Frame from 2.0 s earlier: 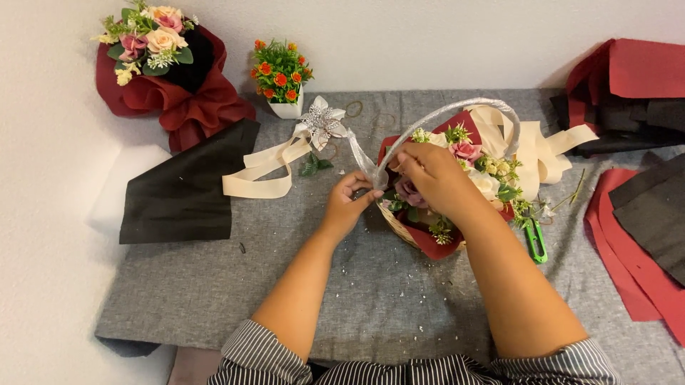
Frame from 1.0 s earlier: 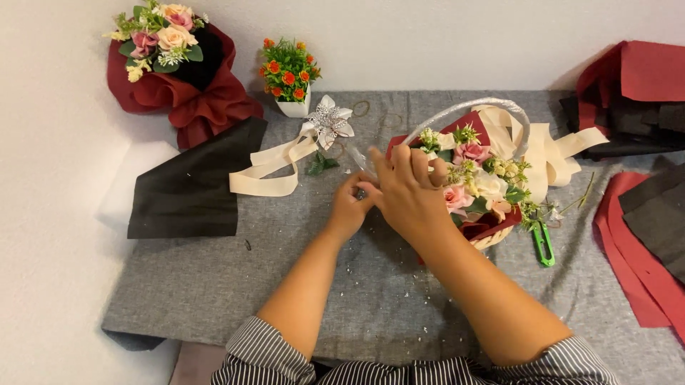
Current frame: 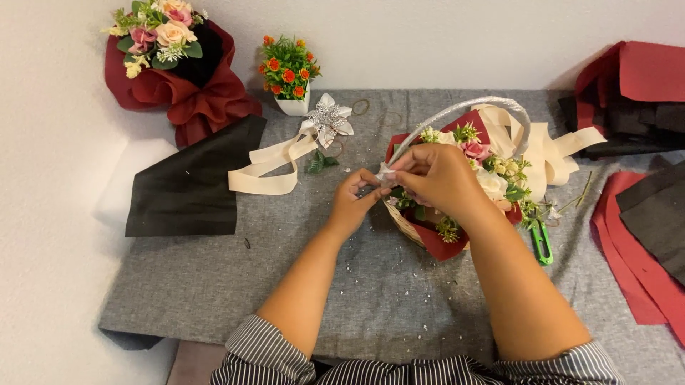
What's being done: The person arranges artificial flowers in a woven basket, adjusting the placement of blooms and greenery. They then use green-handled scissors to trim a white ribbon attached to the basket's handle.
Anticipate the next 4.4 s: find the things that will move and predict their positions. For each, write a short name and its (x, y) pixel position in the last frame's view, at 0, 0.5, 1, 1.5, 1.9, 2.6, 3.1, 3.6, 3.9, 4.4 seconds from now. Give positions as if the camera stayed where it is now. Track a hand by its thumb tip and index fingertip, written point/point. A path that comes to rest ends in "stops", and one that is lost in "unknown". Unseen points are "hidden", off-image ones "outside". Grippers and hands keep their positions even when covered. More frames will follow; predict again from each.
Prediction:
left hand: (385, 191)/(377, 185) (388, 191)/(377, 184) (389, 191)/(379, 183) (385, 190)/(377, 184) (385, 190)/(374, 184) (386, 189)/(374, 184) (386, 188)/(379, 179) (386, 187)/(388, 182) stops
right hand: (396, 178)/(393, 173) (399, 180)/(392, 168) (395, 179)/(397, 173) (402, 180)/(396, 174) (399, 173)/(399, 163) (400, 183)/(401, 177) (401, 177)/(399, 171) (398, 185)/(399, 182) (398, 183)/(401, 181) (411, 180)/(410, 180)

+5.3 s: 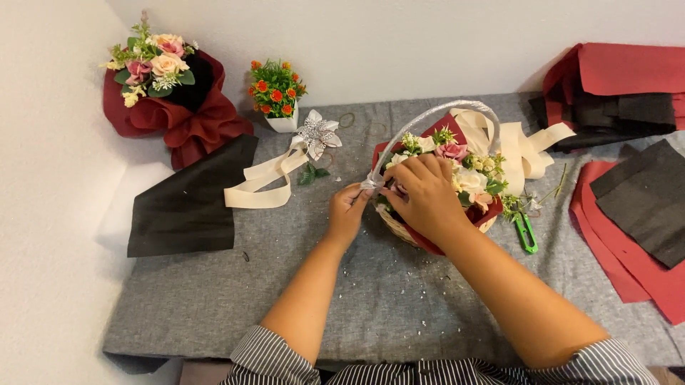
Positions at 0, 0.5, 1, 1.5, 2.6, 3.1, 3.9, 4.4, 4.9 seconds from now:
left hand: (372, 187)/(380, 188) (370, 188)/(377, 195) (371, 186)/(378, 200) (373, 187)/(381, 192) (375, 188)/(381, 192) (374, 188)/(380, 194) (371, 186)/(377, 188) (367, 188)/(373, 201) (375, 187)/(378, 199)
right hand: (389, 191)/(387, 180) (383, 182)/(384, 180) (386, 194)/(385, 183) (388, 183)/(390, 179) (380, 191)/(386, 187) (376, 190)/(373, 182) (384, 182)/(386, 180) stops

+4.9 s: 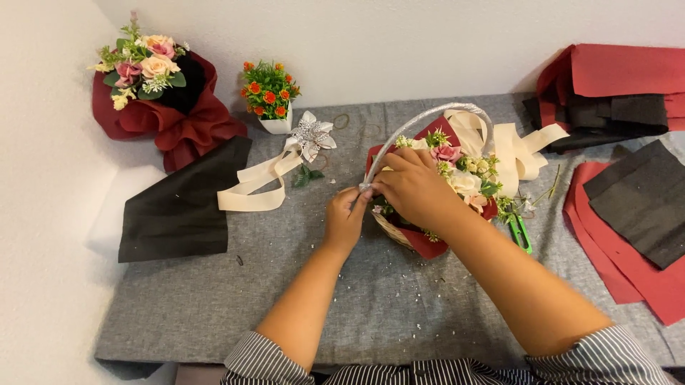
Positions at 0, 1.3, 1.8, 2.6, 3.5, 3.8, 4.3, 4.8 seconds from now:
sheer silver-white ribbon: (365, 188) (366, 190) (373, 199) (370, 191) (379, 204) (379, 200) (378, 199) (373, 203)
left hand: (369, 190)/(372, 202) (372, 189)/(373, 190) (370, 188)/(374, 190) (378, 189)/(373, 187) (383, 205)/(384, 199) (382, 208)/(381, 194) (381, 187)/(384, 192) (379, 180)/(384, 194)
right hand: (378, 186)/(382, 185) (383, 203)/(384, 206) (384, 221)/(392, 221) (377, 210)/(382, 213) (391, 227)/(399, 229) (391, 220)/(396, 222) (381, 224)/(385, 225) (379, 235)/(383, 241)

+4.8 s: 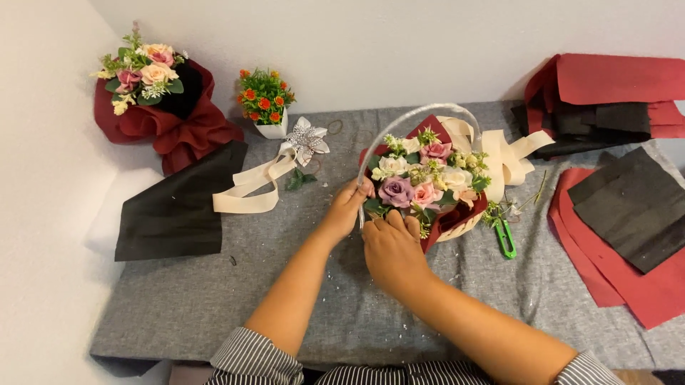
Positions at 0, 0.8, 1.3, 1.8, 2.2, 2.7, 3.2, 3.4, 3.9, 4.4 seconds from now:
woven basket of artificial flowers: (425, 186) (410, 188) (405, 192) (405, 192) (410, 191) (408, 193) (422, 192) (423, 192) (425, 193) (414, 194)
sheer silver-white ribbon: (362, 205) (344, 200) (351, 193) stops
sheer silver-white ribbon: hidden hidden hidden hidden (467, 182) (471, 178) (480, 176) (476, 180) (485, 176) (474, 173)
left hand: (367, 183)/(372, 196) (346, 176)/(354, 178) (335, 173)/(326, 180) (467, 220)/(458, 204) (469, 211)/(463, 192) (483, 180)/(472, 173) (490, 161)/(481, 165) (493, 161)/(482, 163) (491, 164)/(481, 165) (474, 167)/(491, 165)
right hand: (367, 236)/(371, 242) (351, 272)/(365, 263) (496, 183)/(484, 163) (470, 194)/(469, 178) (473, 188)/(469, 180) (462, 184)/(455, 179) (494, 178)/(490, 179) (480, 185)/(475, 188) (478, 190)/(489, 175) (465, 179)/(466, 174)

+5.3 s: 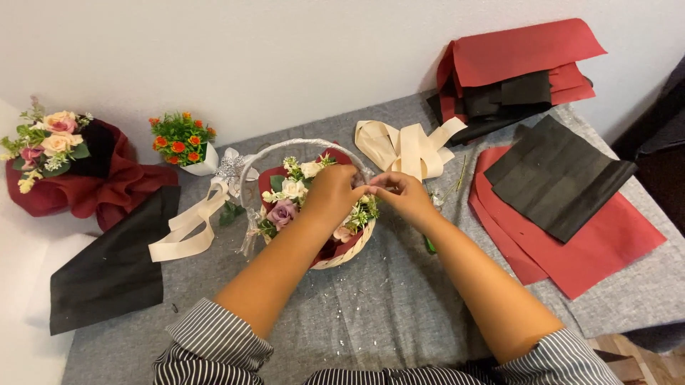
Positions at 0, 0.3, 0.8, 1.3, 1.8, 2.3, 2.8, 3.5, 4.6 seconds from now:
left hand: (363, 192)/(354, 191) (359, 200)/(354, 200) (368, 201)/(366, 200) (360, 169)/(358, 175) (360, 202)/(360, 177) (357, 191)/(359, 172) (362, 189)/(374, 178) (372, 186)/(361, 183) (351, 173)/(345, 174)
right hand: (368, 192)/(368, 184) (366, 198)/(370, 190) (372, 190)/(369, 189) (370, 195)/(369, 192) (368, 198)/(367, 179) (361, 196)/(365, 174) (371, 190)/(377, 190) (376, 198)/(377, 195) (363, 196)/(361, 172)

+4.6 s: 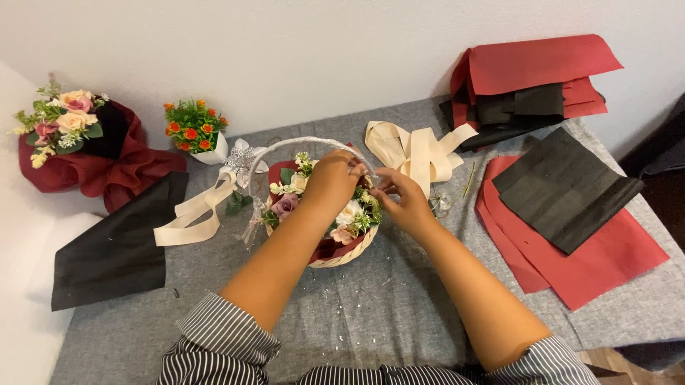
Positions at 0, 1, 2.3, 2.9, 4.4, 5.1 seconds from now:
sheer silver-white ribbon: (375, 179) (384, 182) (388, 188) (391, 196) (376, 179) (377, 178)
left hand: (363, 169)/(356, 170) (381, 187)/(370, 181) (379, 193)/(375, 179) (381, 190)/(377, 183) (369, 183)/(366, 181) (366, 183)/(365, 175)
right hand: (372, 193)/(372, 169) (383, 190)/(385, 188) (399, 187)/(395, 188) (400, 203)/(400, 202) (377, 175)/(372, 171) (377, 185)/(379, 179)

